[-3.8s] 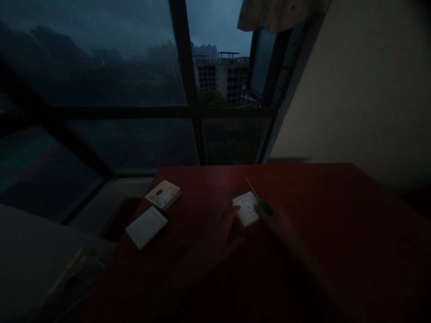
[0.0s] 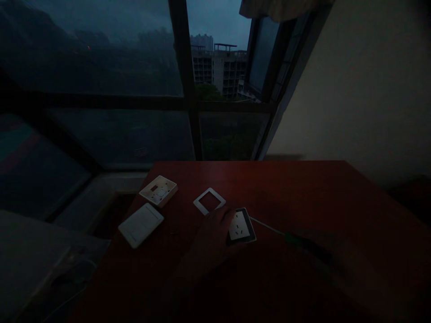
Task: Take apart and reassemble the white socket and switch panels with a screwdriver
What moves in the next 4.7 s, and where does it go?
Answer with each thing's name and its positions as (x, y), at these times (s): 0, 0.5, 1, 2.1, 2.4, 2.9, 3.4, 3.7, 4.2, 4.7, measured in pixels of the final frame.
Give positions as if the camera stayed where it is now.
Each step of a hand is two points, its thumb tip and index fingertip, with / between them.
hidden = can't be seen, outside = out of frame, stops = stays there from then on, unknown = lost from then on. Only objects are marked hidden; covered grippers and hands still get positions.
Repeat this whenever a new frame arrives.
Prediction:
green-handled screwdriver: (290, 238) (287, 232) hidden (260, 197) (263, 202) (266, 204) (261, 202) (257, 198) (262, 202) (263, 205)
right hand: (303, 247)/(290, 238) (300, 237)/(291, 236) unknown

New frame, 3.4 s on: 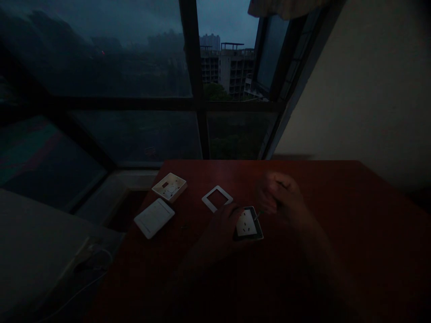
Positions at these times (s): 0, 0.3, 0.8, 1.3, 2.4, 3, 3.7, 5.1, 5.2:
left hand: (253, 246)/(248, 209) (255, 245)/(248, 209) (253, 244)/(248, 209) (255, 245)/(248, 209) (255, 246)/(248, 209) (249, 247)/(246, 208) (243, 246)/(242, 208) (237, 244)/(240, 210) (238, 243)/(239, 210)
right hand: (270, 175)/(268, 191) (259, 172)/(261, 177) (266, 184)/(266, 188) (269, 192)/(269, 188) (268, 194)/(258, 178) (269, 193)/(263, 194) (272, 202)/(264, 193) (272, 196)/(266, 194) (278, 202)/(263, 194)

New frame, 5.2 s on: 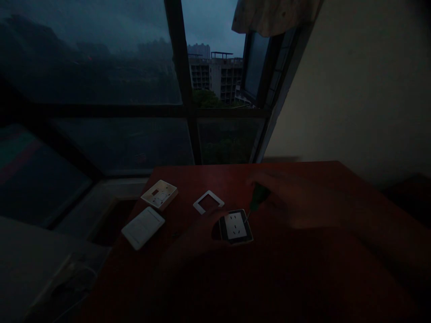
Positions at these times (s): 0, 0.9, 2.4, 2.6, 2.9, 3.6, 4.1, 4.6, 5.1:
white socket module with dark border: (236, 226) (235, 226) (236, 240) (236, 239) (240, 239) (243, 240) (245, 240) (247, 236) (240, 229)
left hand: (230, 247)/(231, 214) (228, 248)/(228, 213) (251, 226)/(250, 216) (250, 229)/(250, 219) (247, 228)/(246, 229) (245, 224)/(245, 225) (249, 224)/(248, 225) (249, 225)/(256, 227) (187, 238)/(189, 230)
right hand: (264, 204)/(250, 197) (258, 202)/(251, 197) (270, 196)/(269, 197) stops

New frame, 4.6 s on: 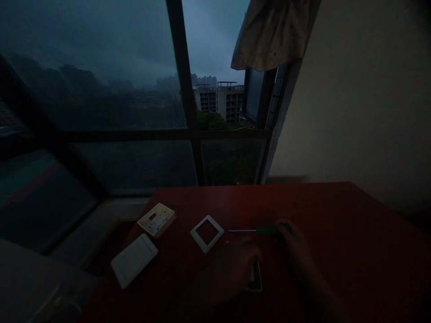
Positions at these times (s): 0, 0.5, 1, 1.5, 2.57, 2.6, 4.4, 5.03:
green-handled screwdriver: (261, 231) (261, 231) (263, 229) (271, 237) (251, 242) (250, 242) (235, 234) (236, 238)
white socket module with dark border: (251, 274) (243, 265) stops
left hand: (252, 259)/(261, 262) (182, 273)/(185, 263) (165, 287)/(168, 280) (234, 278)/(228, 245) (242, 293)/(232, 239) stops
right hand: (276, 223)/(275, 225) (276, 224)/(275, 225) (280, 223)/(278, 224) (289, 221)/(288, 223) (252, 232)/(254, 230) (251, 232)/(254, 230) (227, 229)/(232, 228) (244, 242)/(225, 217)

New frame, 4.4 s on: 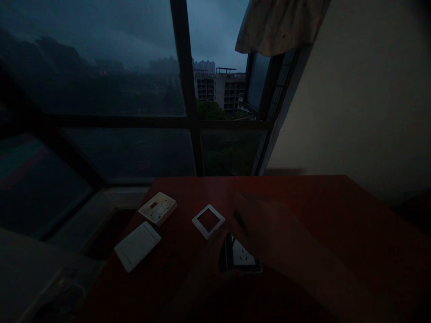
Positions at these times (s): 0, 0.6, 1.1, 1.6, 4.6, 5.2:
left hand: (240, 273)/(232, 228) (240, 275)/(232, 228) (235, 253)/(234, 238) (234, 250)/(233, 238) (235, 250)/(234, 237) (240, 267)/(233, 233)
right hand: (231, 218)/(235, 216) (249, 230)/(230, 206) (238, 235)/(222, 218) (238, 225)/(235, 215) (238, 214)/(242, 207) (244, 232)/(231, 216)

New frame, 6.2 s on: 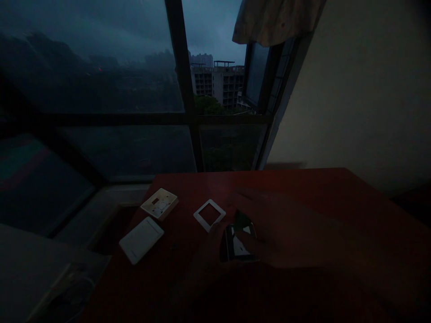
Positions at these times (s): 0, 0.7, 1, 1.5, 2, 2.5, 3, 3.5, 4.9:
green-handled screwdriver: (239, 223) (239, 222) (241, 217) (241, 217) (267, 208) (271, 214) (272, 214) (304, 241) (256, 217)
white socket module with dark border: (241, 244) (243, 243) (243, 243) (243, 243) (243, 242) (242, 242) (242, 242) (232, 242) (237, 226)
left hand: (241, 262)/(232, 221) (241, 266)/(232, 222) (240, 261)/(230, 219) (227, 244)/(235, 240) (234, 240)/(238, 239) (236, 245)/(235, 242) (231, 241)/(230, 241) (218, 241)/(219, 240) (228, 229)/(221, 216)
right hand: (241, 232)/(233, 219) (243, 224)/(233, 215) (235, 217)/(237, 211) (242, 217)/(237, 213) (279, 200)/(274, 191) (284, 207)/(285, 204) (285, 207)/(286, 204) (294, 205)/(293, 212) (244, 220)/(240, 212)

